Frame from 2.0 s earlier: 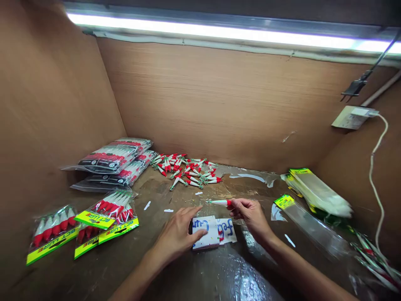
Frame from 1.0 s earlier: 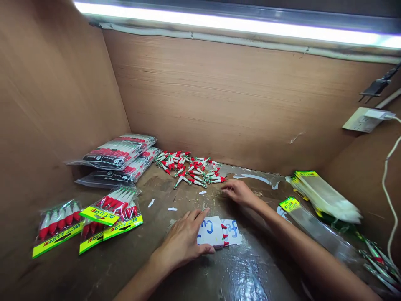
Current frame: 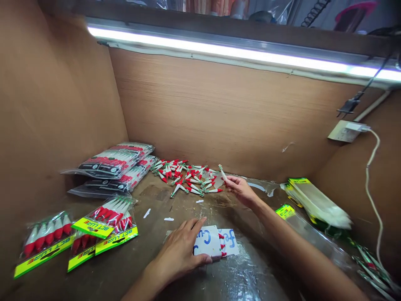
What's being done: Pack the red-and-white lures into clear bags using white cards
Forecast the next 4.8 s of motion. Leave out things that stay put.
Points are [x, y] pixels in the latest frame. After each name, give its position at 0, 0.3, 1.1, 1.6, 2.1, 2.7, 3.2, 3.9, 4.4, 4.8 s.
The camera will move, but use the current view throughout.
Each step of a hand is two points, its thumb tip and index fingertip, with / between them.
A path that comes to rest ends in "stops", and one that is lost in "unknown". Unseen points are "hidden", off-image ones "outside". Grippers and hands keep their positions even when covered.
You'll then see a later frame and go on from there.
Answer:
red-and-white lure: [224, 176] [234, 187] [229, 229] [225, 232] [224, 233] [224, 233] hidden hidden hidden hidden
red-and-white lure: [214, 191] [214, 191] [214, 191] [214, 191] [213, 190] [242, 204] [223, 217] [205, 218] [208, 221] [210, 224]
left hand: [208, 259]/[207, 219] [206, 262]/[208, 222] [206, 256]/[211, 221] [206, 257]/[209, 222] [207, 263]/[210, 220] [203, 259]/[209, 223] [218, 234]/[220, 221] [206, 223]/[214, 220] [211, 228]/[215, 220] [213, 231]/[217, 223]
right hand: [226, 181]/[221, 180] [241, 193]/[231, 195] [237, 231]/[235, 230] [226, 234]/[220, 232] [220, 194]/[217, 191] [250, 214]/[241, 210] [234, 228]/[224, 224] [214, 232]/[205, 228] [219, 229]/[212, 223] [220, 228]/[215, 229]

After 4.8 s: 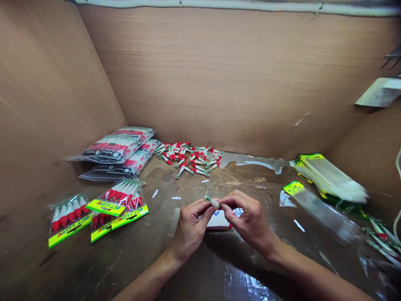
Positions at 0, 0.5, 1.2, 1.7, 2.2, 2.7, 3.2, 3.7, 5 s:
white folded card with blue writing: [218, 219] [218, 219] [223, 212] [225, 206] [225, 206] [223, 211] [225, 210] [241, 216] [217, 214]
clear bag with yellow header: [316, 209] [316, 209] [316, 209] [316, 209] [316, 209] [316, 209] [318, 203] [308, 194] [196, 214]
red-and-white lure: [214, 202] [208, 196] [245, 200] [245, 193] [238, 195] [232, 203] hidden hidden hidden
left hand: [217, 208]/[221, 201] [212, 200]/[216, 200] [214, 227]/[217, 195] [211, 219]/[218, 191] [215, 220]/[216, 190] [215, 223]/[219, 200] [217, 222]/[222, 203] [238, 223]/[235, 198] [202, 191]/[195, 202]
right hand: [224, 206]/[219, 207] [251, 176]/[255, 157] [256, 199]/[252, 198] [256, 195]/[254, 195] [244, 199]/[242, 197] [232, 202]/[228, 201] [306, 207]/[306, 207] [296, 209]/[287, 204] [222, 231]/[219, 198]

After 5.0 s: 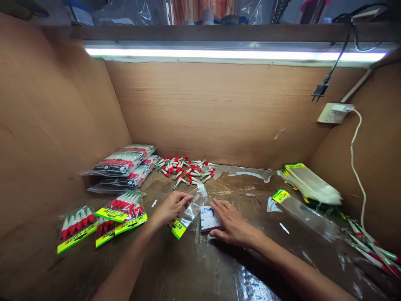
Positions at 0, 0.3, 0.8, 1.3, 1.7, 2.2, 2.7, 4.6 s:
white folded card with blue writing: [209, 218] [211, 230] [235, 233] [229, 230] [223, 233] [228, 233] [224, 237] hidden
clear bag with yellow header: [189, 213] [182, 214] [185, 223] [185, 234] [185, 237] [184, 226] [186, 222] hidden
left hand: [195, 196]/[190, 208] [190, 203]/[187, 213] [194, 211]/[191, 220] [199, 220]/[196, 227] [205, 227]/[210, 212] [219, 233]/[216, 234] [225, 244]/[222, 229] unknown
right hand: [213, 232]/[211, 204] [216, 245]/[199, 218] [245, 253]/[239, 224] [248, 245]/[231, 214] [243, 248]/[225, 213] [242, 249]/[225, 213] [235, 251]/[221, 223] [252, 211]/[256, 192]

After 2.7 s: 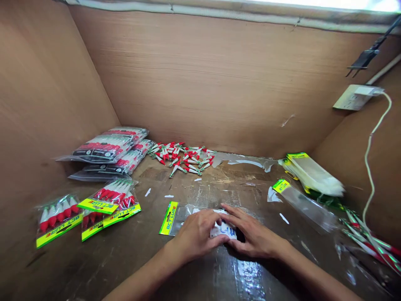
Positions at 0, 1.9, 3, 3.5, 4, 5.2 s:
white folded card with blue writing: [223, 229] hidden [264, 178] stops
clear bag with yellow header: [183, 219] hidden [225, 239] [235, 217] [234, 219] [232, 220]
right hand: [235, 244]/[221, 215] [256, 205]/[262, 184] [234, 232]/[228, 225] [240, 216]/[237, 215] [249, 206]/[250, 191] [245, 202]/[242, 203]

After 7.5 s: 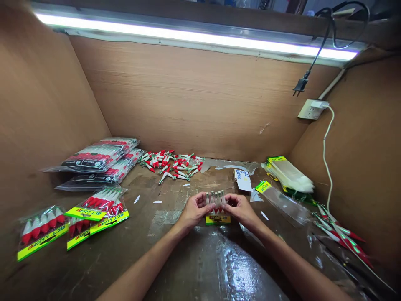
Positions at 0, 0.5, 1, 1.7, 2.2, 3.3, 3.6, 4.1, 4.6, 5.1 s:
clear bag with yellow header: [216, 208] [215, 221] [211, 219] [210, 214] [213, 212] [209, 212] [209, 211] [209, 228] [213, 232] [212, 235]
left hand: [216, 206]/[214, 196] [208, 195]/[212, 198] [208, 198]/[209, 197] [213, 207]/[209, 207] [212, 205]/[210, 202] [215, 210]/[214, 207] [214, 207]/[213, 206] [208, 199]/[210, 204] [209, 201]/[209, 201] [206, 205]/[208, 208]
right hand: [220, 206]/[220, 206] [217, 198]/[214, 198] [215, 191]/[216, 198] [217, 192]/[214, 191] [214, 206]/[211, 188] [219, 189]/[220, 193] [219, 188]/[220, 190] [212, 200]/[213, 201] [213, 202]/[213, 197] [204, 199]/[205, 203]

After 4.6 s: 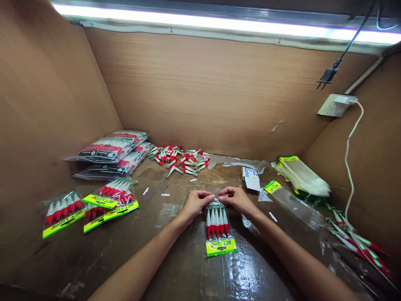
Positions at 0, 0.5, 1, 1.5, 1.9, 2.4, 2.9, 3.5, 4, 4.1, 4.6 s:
clear bag with yellow header: [219, 228] [218, 231] [211, 233] [216, 239] [217, 243] [223, 236] [223, 234] [217, 234] [217, 231] [217, 231] [217, 237]
left hand: [216, 197]/[215, 197] [213, 200]/[214, 204] [215, 201]/[215, 206] [219, 205]/[221, 207] [219, 208]/[222, 210] [223, 204]/[224, 198] [226, 205]/[225, 199] [217, 205]/[217, 206] [219, 212]/[218, 201] [220, 215]/[218, 203] [218, 220]/[217, 206]
right hand: [220, 198]/[220, 194] [211, 195]/[212, 198] [216, 190]/[215, 194] [219, 201]/[215, 197] [219, 198]/[218, 201] [284, 192]/[278, 194] [324, 236]/[319, 234] [224, 205]/[224, 207] [224, 203]/[221, 204] [224, 204]/[221, 205] [225, 210]/[222, 212]

